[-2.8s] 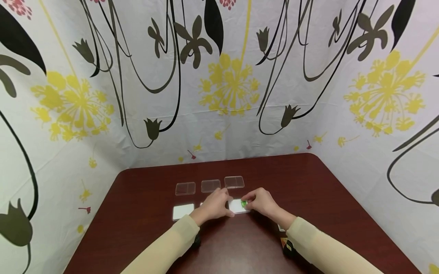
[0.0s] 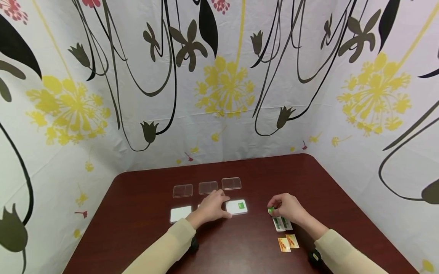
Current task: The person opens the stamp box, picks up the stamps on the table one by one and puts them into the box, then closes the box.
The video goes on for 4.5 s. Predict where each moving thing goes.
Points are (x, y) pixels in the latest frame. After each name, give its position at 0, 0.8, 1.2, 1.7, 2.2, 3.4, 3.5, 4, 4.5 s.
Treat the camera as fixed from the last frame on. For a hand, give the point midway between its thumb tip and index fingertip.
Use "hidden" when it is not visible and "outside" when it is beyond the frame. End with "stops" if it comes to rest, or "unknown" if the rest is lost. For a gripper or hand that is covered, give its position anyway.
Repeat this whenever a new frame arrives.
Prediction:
small green stamp: (271, 211) (270, 210) (270, 210) (270, 210) (270, 210) (264, 205) (263, 205) (258, 201) (252, 201)
right hand: (273, 211) (273, 212) (272, 211) (273, 212) (274, 211) (266, 206) (265, 204) (258, 201) (254, 202)

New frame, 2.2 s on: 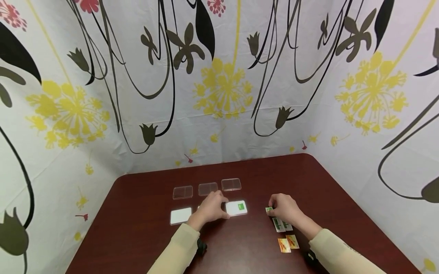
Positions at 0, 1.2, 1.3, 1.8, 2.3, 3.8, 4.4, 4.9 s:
small green stamp: (269, 210) (263, 206) (262, 205) (257, 201) (251, 202) (230, 205) stops
right hand: (273, 211) (265, 206) (264, 205) (258, 201) (253, 203) (233, 205) stops

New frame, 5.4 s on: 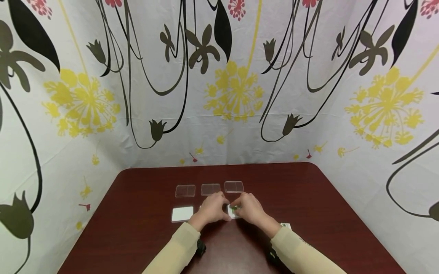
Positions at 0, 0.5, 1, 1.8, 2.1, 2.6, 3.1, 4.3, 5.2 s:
white stamp with dark green print: (280, 232) (280, 232) (280, 232) (280, 232) (280, 232) (279, 231) (279, 231) (277, 223) (265, 214)
left hand: (235, 212) (235, 213) (229, 209) (213, 212) (212, 212) stops
right hand: (237, 209) (241, 204) (252, 201) (279, 223) (281, 229) (281, 230) (282, 229) (276, 223) (265, 213)

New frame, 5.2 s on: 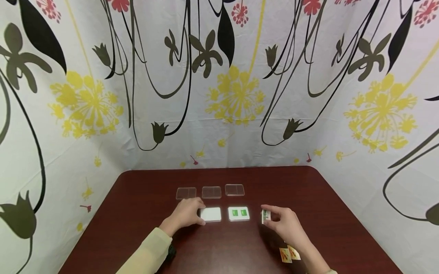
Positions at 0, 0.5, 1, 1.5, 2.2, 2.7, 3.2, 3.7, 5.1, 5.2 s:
white stamp with dark green print: (266, 216) (255, 209) (239, 207) (220, 208) (213, 212) stops
right hand: (266, 216) (256, 211) (240, 207) (221, 208) (215, 212) (216, 212) (217, 212) (218, 212) (243, 203) (248, 204)

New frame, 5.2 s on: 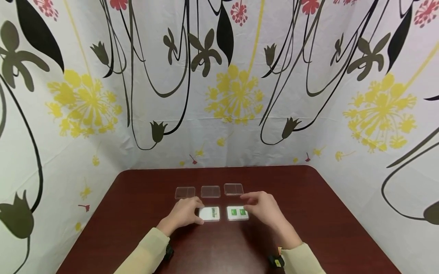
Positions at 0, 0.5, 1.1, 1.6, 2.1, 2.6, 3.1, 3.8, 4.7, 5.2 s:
white stamp with dark green print: (285, 234) (285, 234) (285, 234) (284, 233) (284, 232) (283, 232) (282, 229) (272, 219) (243, 207) (226, 204)
right hand: (246, 203) (268, 208) (286, 225) (285, 231) (287, 233) (286, 235) (283, 230) (273, 219) (245, 208) (228, 204)

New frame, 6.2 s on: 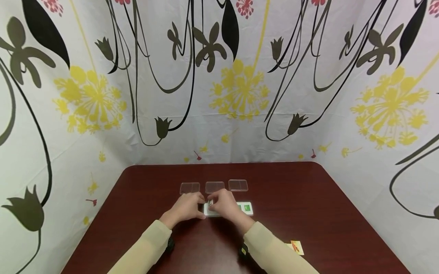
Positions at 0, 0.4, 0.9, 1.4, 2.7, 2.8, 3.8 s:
left hand: (210, 210) (210, 210) (210, 210) (210, 210) (209, 207) (209, 207) (187, 213)
right hand: (212, 203) (211, 206) (210, 206) (212, 208) (225, 200) (228, 200) (283, 231)

